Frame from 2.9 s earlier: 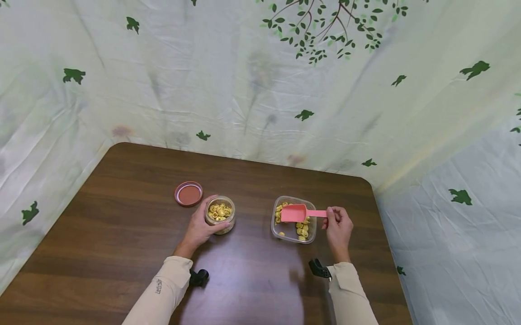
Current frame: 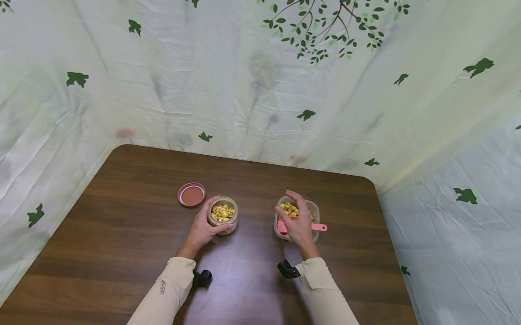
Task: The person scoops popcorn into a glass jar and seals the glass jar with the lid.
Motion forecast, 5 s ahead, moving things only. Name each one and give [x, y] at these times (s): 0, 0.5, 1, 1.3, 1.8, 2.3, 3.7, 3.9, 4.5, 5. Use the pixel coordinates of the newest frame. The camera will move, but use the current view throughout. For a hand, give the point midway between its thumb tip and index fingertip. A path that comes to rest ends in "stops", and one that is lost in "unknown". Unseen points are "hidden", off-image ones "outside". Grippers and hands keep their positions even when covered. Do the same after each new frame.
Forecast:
left hand: [218, 212] [218, 211] [218, 212] [217, 212] [216, 211] [215, 211] [178, 195] stops
right hand: [274, 200] [240, 204] [224, 210] [221, 211] [217, 211] stops

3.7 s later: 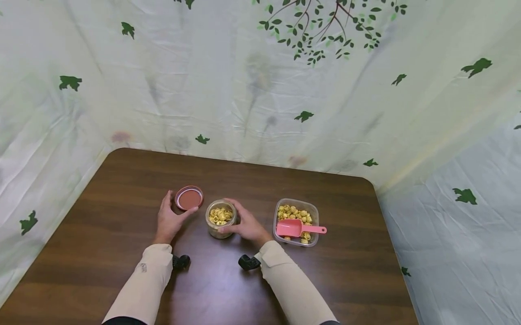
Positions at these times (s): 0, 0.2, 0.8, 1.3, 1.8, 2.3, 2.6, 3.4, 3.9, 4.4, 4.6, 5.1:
round reddish-pink jar lid: [189, 198] [189, 198] [189, 198] [189, 199] [186, 204] [187, 207] [189, 212] [185, 214] [186, 214] [187, 211] [188, 210] [195, 206]
left hand: [176, 199] [179, 199] [179, 198] [179, 199] [179, 202] [180, 205] [182, 211] [180, 211] [178, 213] [182, 208] [183, 206] [190, 205]

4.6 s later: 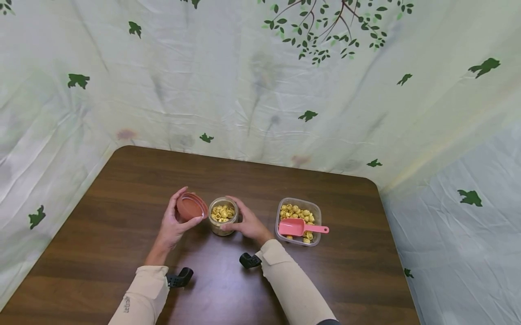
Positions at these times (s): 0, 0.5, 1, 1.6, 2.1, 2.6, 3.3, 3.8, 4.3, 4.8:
round reddish-pink jar lid: [191, 208] [199, 204] [208, 204] [217, 206] [221, 208] stops
left hand: [187, 204] [194, 203] [205, 203] [214, 206] [219, 208] [220, 210] [220, 210] [220, 210] [211, 207] [206, 219]

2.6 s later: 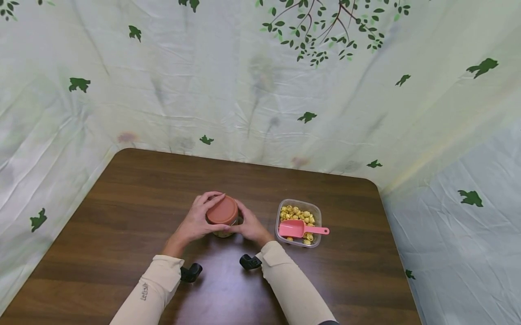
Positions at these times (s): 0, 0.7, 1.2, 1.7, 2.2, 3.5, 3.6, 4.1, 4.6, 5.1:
left hand: [220, 211] [220, 212] [220, 212] [211, 209] [206, 220] unknown

